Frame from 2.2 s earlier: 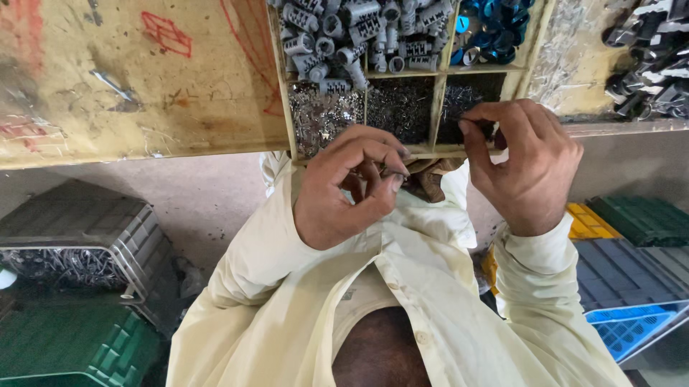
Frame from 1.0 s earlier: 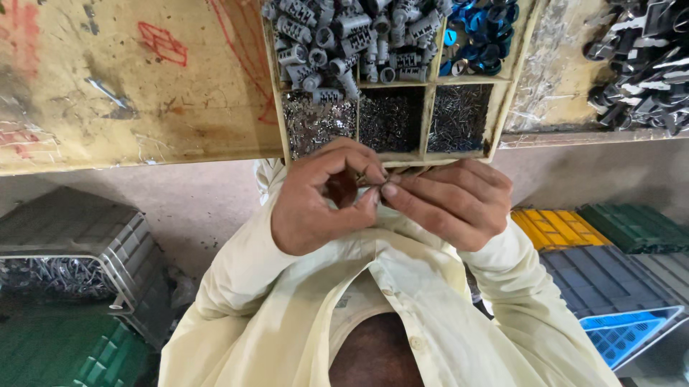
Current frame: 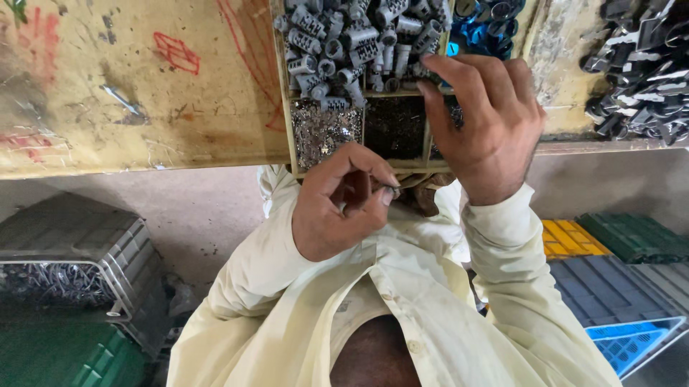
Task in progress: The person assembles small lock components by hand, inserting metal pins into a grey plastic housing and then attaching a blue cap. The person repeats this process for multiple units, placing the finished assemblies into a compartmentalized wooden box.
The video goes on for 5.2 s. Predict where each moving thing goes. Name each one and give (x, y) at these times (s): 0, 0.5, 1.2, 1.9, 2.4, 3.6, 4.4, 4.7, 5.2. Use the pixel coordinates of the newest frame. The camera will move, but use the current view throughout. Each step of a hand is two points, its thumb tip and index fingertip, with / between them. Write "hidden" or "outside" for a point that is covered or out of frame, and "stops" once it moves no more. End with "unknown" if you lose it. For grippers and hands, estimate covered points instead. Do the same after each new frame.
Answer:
grey lock housing: (426, 75) (413, 180) (386, 165) (391, 166) (406, 180) (404, 188) (423, 199) (409, 191) (383, 186)
blue lock cap: hidden hidden hidden hidden (416, 175) (406, 199) (428, 205) (419, 197) (395, 189)
black-headed keys on a ring: hidden hidden hidden hidden hidden hidden (469, 195) (449, 189) (419, 181)
left hand: (384, 199)/(382, 182) (387, 192)/(381, 182) (379, 184)/(360, 170) (381, 196)/(390, 173) (395, 194)/(410, 167) (407, 211)/(413, 186) (420, 213)/(435, 192) (412, 204)/(424, 181) (390, 199)/(395, 174)
right hand: (432, 84)/(440, 61) (417, 192)/(434, 167) (411, 169)/(404, 163) (494, 49)/(505, 34) (430, 181)/(434, 164) (417, 202)/(399, 175) (487, 190)/(494, 175) (458, 198)/(467, 180) (432, 202)/(440, 185)

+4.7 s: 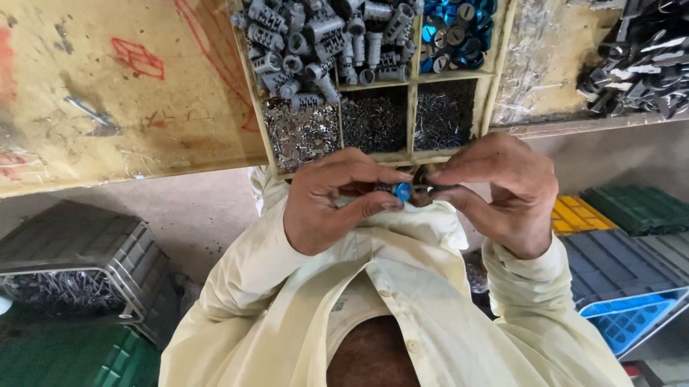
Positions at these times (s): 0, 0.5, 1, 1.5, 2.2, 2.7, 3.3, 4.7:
grey lock housing: (385, 189) (359, 186) (455, 166) (505, 68) stops
blue lock cap: (403, 191) (378, 185) (433, 131) (503, 63) stops
black-headed keys on a ring: (428, 183) (398, 177) (480, 168) (498, 129) (521, 79) stops
small metal lock shutter: hidden hidden hidden hidden (362, 156) (385, 168) (373, 165) (397, 180)
left hand: (390, 201)/(401, 177) (368, 197)/(371, 172) (342, 194)/(325, 167) (312, 168)/(314, 156) (349, 166)/(356, 149) (369, 177)/(378, 159) (364, 182)/(364, 165) (392, 197)/(393, 179)
right hand: (441, 191)/(447, 171) (414, 197)/(418, 179) (478, 159)/(479, 158) (403, 117)/(408, 110) (393, 163)/(395, 149) (403, 172)/(402, 164) (387, 174)/(394, 156) (462, 123)/(471, 123)

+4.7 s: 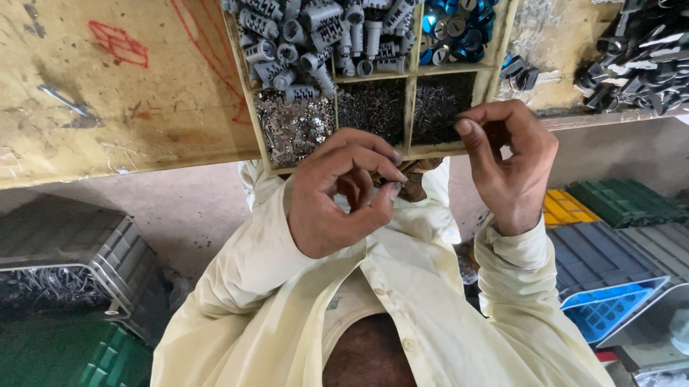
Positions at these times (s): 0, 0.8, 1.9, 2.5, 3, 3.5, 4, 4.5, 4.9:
grey lock housing: hidden hidden (377, 138) (382, 172) (370, 181) (372, 160) (341, 158) (384, 166) (386, 160)
small metal lock shutter: (396, 181) (403, 163) (341, 170) (364, 174) hidden hidden hidden hidden hidden
left hand: (390, 199)/(392, 180) (387, 168)/(404, 162) (332, 181)/(327, 164) (361, 188)/(350, 175) (359, 195)/(347, 180) (365, 172)/(360, 151) (341, 183)/(345, 160) (375, 188)/(388, 156) (375, 182)/(389, 150)
right hand: (463, 121)/(471, 121) (404, 165)/(427, 163) (387, 154)/(403, 142) (395, 169)/(395, 153) (384, 177)/(381, 164) (387, 161)/(387, 147) (414, 95)/(416, 88) (444, 57)/(449, 46) (464, 35)/(473, 26)

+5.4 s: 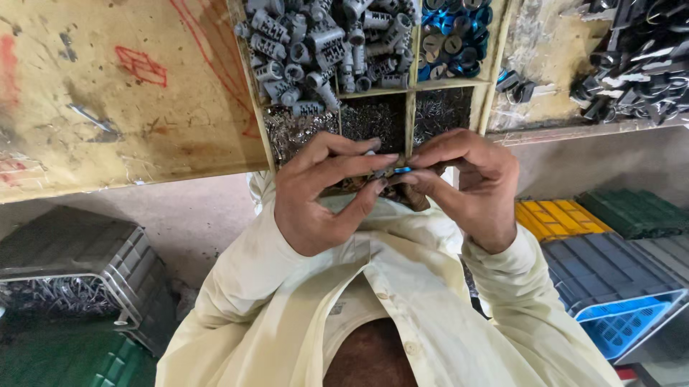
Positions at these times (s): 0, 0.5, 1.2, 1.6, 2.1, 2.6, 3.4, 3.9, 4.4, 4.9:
grey lock housing: (506, 81) (506, 81) (369, 190) hidden hidden hidden hidden hidden hidden hidden
blue lock cap: (503, 75) (503, 75) (384, 184) hidden hidden hidden hidden hidden hidden hidden
black-headed keys on a ring: (522, 91) (522, 91) (408, 180) (363, 196) hidden hidden hidden hidden hidden hidden
grey lock housing: (377, 167) (402, 244) (396, 204) hidden hidden hidden hidden hidden hidden hidden
blue lock cap: (402, 170) (413, 252) (406, 204) (360, 217) hidden hidden hidden hidden hidden hidden
small metal lock shutter: hidden hidden hidden hidden hidden hidden (317, 168) (369, 183) (384, 184) (374, 184)
left hand: (372, 186)/(384, 158) (397, 271)/(411, 236) (392, 214)/(402, 188) (353, 221)/(358, 205) (316, 186)/(302, 167) (308, 177)/(298, 164) (306, 172)/(301, 159) (355, 190)/(363, 176) (369, 189)/(377, 173) (368, 193)/(374, 178)
right hand: (409, 177)/(421, 159) (422, 233)/(421, 214) (424, 201)/(454, 179) (379, 233)/(377, 208) (366, 144)/(366, 126) (361, 161)/(365, 148) (383, 170)/(377, 158) (400, 182)/(403, 172) (402, 183)/(400, 181) (427, 138)/(444, 129)

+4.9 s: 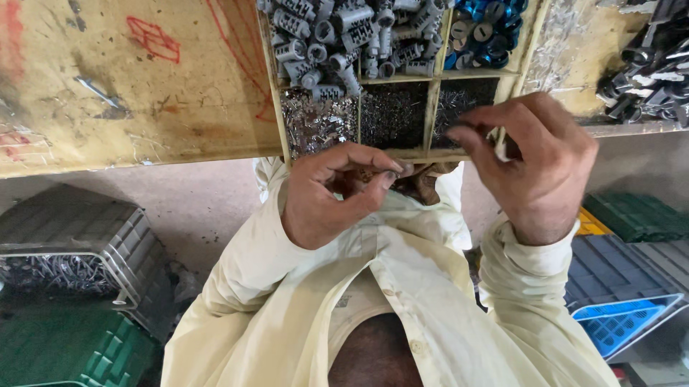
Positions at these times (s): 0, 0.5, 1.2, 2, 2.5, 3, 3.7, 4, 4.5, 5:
grey lock housing: hidden hidden hidden hidden hidden hidden hidden (413, 128) (406, 177) (399, 176)
small metal lock shutter: (394, 173) (414, 175) (409, 160) (427, 153) (378, 182) (381, 164) (358, 160) (364, 172) (386, 178) hidden
left hand: (387, 182)/(394, 167) (400, 189)/(404, 174) (403, 171)/(409, 160) (409, 159)/(423, 155) (364, 200)/(365, 182) (366, 184)/(365, 167) (349, 174)/(349, 158) (354, 183)/(353, 166) (376, 191)/(368, 180) (381, 191)/(369, 178)
right hand: (452, 127)/(473, 118) (474, 135)/(483, 132) (475, 130)/(477, 126) (432, 158)/(451, 157) (396, 195)/(385, 187) (384, 170)/(400, 165) (420, 43)/(439, 26) (409, 140)/(431, 135) (415, 177)/(422, 157) (408, 169)/(413, 158)

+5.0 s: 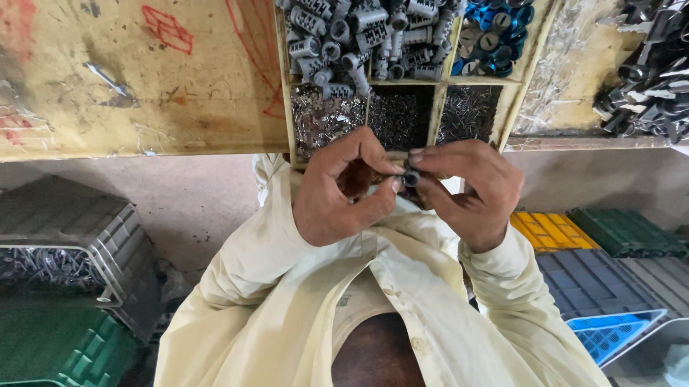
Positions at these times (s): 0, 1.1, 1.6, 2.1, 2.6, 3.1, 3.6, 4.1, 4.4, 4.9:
grey lock housing: (410, 177) (393, 161) (417, 170) (406, 166) (428, 205) (416, 182) (419, 184) (470, 150) (505, 126) (572, 82)
blue lock cap: hidden (473, 66) (428, 160) (413, 174) (447, 208) (431, 186) (435, 186) (486, 150) (521, 125) (589, 76)
black-headed keys on a ring: hidden hidden hidden hidden hidden (577, 72) (465, 177) (418, 216) (452, 207) (604, 71)
left hand: (393, 191)/(383, 177) (387, 186)/(397, 159) (407, 187)/(424, 154) (402, 183)/(415, 159) (430, 228)/(445, 197) (416, 199)/(429, 173) (421, 196)/(437, 173) (397, 239)/(390, 212) (402, 216)/(396, 198) (340, 154)/(339, 145)
right hand: (419, 171)/(426, 159) (486, 59)/(481, 54) (442, 164)/(456, 142) (426, 181)/(432, 168) (465, 176)/(466, 163) (560, 88)/(603, 76) (474, 185)/(490, 180) (406, 251)/(413, 242) (446, 215)/(454, 190) (457, 118)/(459, 107)

